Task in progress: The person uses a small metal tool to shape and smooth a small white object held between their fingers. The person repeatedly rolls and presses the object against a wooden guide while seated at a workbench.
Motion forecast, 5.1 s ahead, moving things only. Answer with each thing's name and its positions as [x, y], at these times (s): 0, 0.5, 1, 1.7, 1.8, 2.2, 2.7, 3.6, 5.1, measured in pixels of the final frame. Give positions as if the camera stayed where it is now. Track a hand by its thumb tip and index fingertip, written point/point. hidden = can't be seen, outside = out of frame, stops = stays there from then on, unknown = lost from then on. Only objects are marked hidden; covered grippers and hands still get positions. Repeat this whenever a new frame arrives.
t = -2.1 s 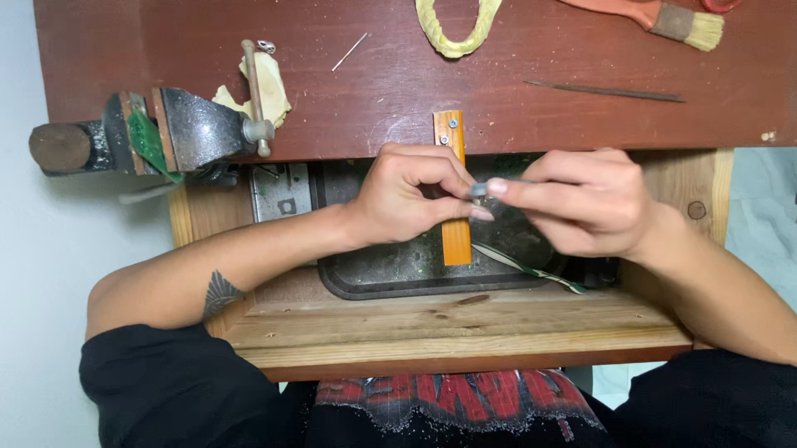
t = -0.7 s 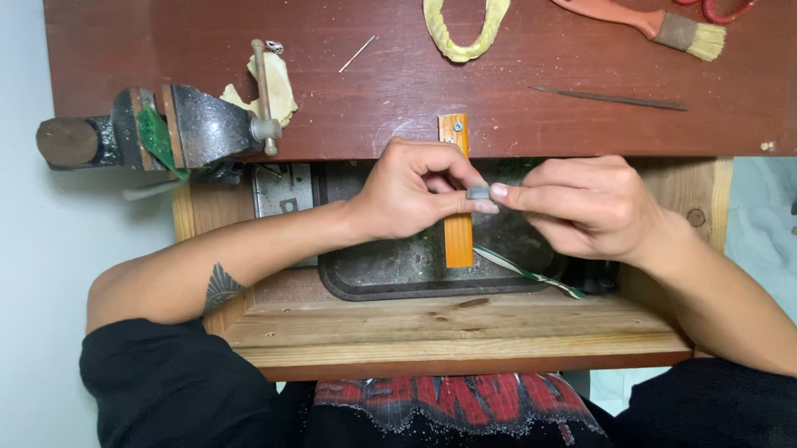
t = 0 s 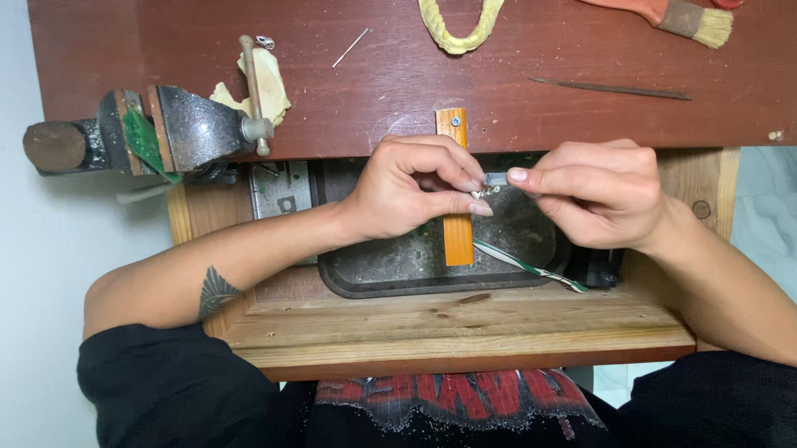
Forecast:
flat metal hand file: [497, 179] [479, 195] [511, 167] [489, 186] [488, 184] [479, 180] [473, 185] [476, 185] [482, 186]
small silvery-white dental grill: [483, 192] [479, 190] [475, 188] [476, 180] [475, 185] [474, 169] [477, 179] stops
left hand: [485, 213]/[473, 195] [486, 212]/[478, 198] [486, 212]/[473, 193] [474, 191]/[485, 156] [477, 189]/[489, 171] [474, 188]/[484, 150] [479, 181]/[493, 155] [472, 175]/[486, 160] [475, 179]/[486, 164]
right hand: [533, 184]/[519, 178] [521, 199]/[500, 194] [544, 174]/[535, 167] [525, 192]/[507, 184] [523, 189]/[506, 184] [516, 186]/[498, 181] [506, 198]/[490, 183] [518, 191]/[496, 180] [526, 197]/[506, 187]

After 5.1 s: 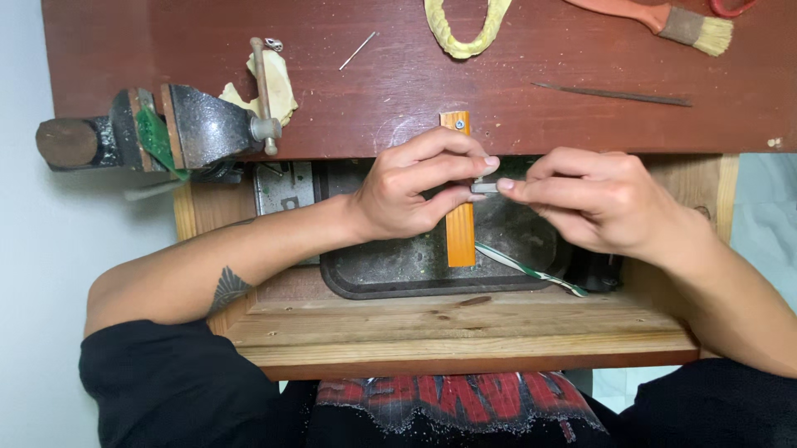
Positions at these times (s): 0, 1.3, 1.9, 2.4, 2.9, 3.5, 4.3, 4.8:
right hand: [528, 199]/[509, 189] [521, 195]/[510, 182] [503, 187]/[492, 187] [506, 189]/[502, 196] [515, 203]/[509, 194] [509, 191]/[504, 198] [510, 204]/[499, 190] [527, 207]/[499, 193]

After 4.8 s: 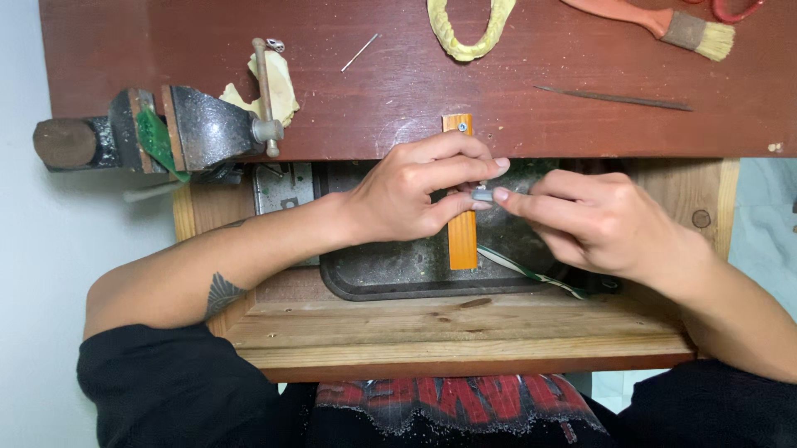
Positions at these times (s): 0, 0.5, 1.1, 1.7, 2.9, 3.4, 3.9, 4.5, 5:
flat metal hand file: [483, 195] [474, 191] [490, 194] [483, 196] [471, 189] [472, 191] [478, 193] [502, 179] [494, 186]
right hand: [529, 209]/[501, 196] [518, 207]/[493, 194] [533, 208]/[510, 198] [529, 213]/[501, 198] [510, 206]/[489, 192] [512, 208]/[492, 196] [522, 212]/[496, 198] [544, 188]/[526, 180] [544, 191]/[510, 185]

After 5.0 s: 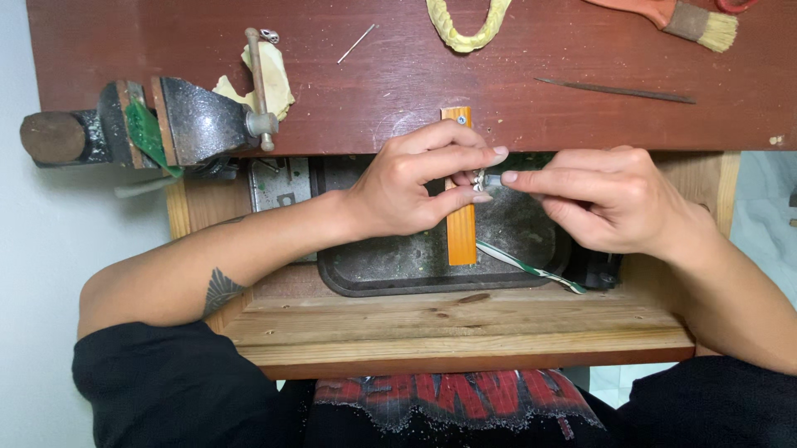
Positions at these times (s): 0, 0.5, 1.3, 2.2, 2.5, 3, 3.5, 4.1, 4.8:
flat metal hand file: [493, 180] [477, 189] [471, 184] [478, 190] [489, 182] [485, 189] [474, 190] [492, 182] [468, 184]
small silvery-white dental grill: [478, 182] [478, 177] [478, 175] [453, 188] [464, 190] [461, 189] [456, 182] [460, 183] [454, 179]
left hand: [483, 187]/[501, 155] [482, 185]/[498, 154] [488, 196]/[495, 160] [484, 199]/[457, 192] [490, 203]/[466, 190] [489, 203]/[465, 193] [489, 191]/[466, 176] [492, 203]/[468, 164] [486, 187]/[472, 166]
right hand: [544, 186]/[510, 180] [524, 200]/[495, 191] [508, 190]/[486, 192] [522, 196]/[498, 189] [532, 185]/[510, 183] [526, 193]/[504, 188] [520, 202]/[494, 193] [537, 188]/[513, 183] [518, 201]/[486, 187]

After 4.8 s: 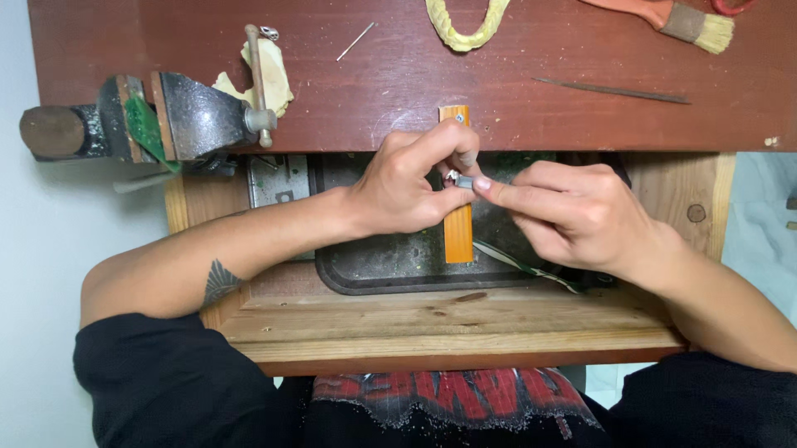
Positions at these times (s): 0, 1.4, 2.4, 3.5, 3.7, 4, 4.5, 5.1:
flat metal hand file: [466, 182] [474, 186] [498, 161] [464, 189] [469, 192] [467, 192] [465, 195] [483, 188]
small silvery-white dental grill: [452, 177] [457, 176] [474, 180] [451, 178] [457, 183] [460, 186] stops
left hand: [483, 185]/[469, 164] [484, 189]/[470, 157] [493, 200]/[465, 184] [461, 180]/[456, 178] [467, 183]/[453, 180] [468, 189]/[449, 187] [468, 193]/[443, 191] [474, 195]/[439, 189]
right hand: [515, 199]/[484, 185] [531, 195]/[489, 190] [545, 170]/[514, 163] [513, 198]/[478, 190] [522, 196]/[484, 192] [512, 196]/[483, 198] [510, 200]/[481, 200] [520, 185]/[499, 191]

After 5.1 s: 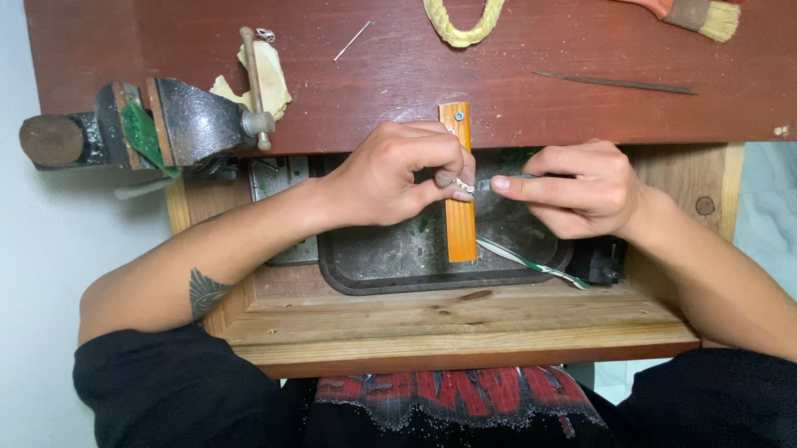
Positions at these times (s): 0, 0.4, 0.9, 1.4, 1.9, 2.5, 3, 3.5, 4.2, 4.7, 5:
flat metal hand file: [484, 185] [465, 195] [458, 192] [491, 172] [484, 185] [466, 200] [470, 199] [472, 201] [472, 204] [483, 188] [481, 198]
left hand: [475, 193]/[439, 188] [471, 191]/[440, 190] [473, 188]/[437, 193] [479, 197]/[446, 190] [477, 201]/[446, 198] [474, 193]/[444, 192] [472, 194]/[441, 193] [471, 193]/[443, 184] [477, 199]/[442, 187] [478, 208]/[456, 203] [478, 207]/[456, 202]
right hand: [522, 182]/[501, 189] [503, 192]/[482, 199] [491, 192]/[470, 199] [518, 174]/[503, 181] [515, 177]/[500, 188] [497, 198]/[481, 205] [505, 200]/[485, 204] [508, 197]/[487, 204] [519, 203]/[492, 207] [516, 184]/[497, 188] [511, 192]/[495, 199]

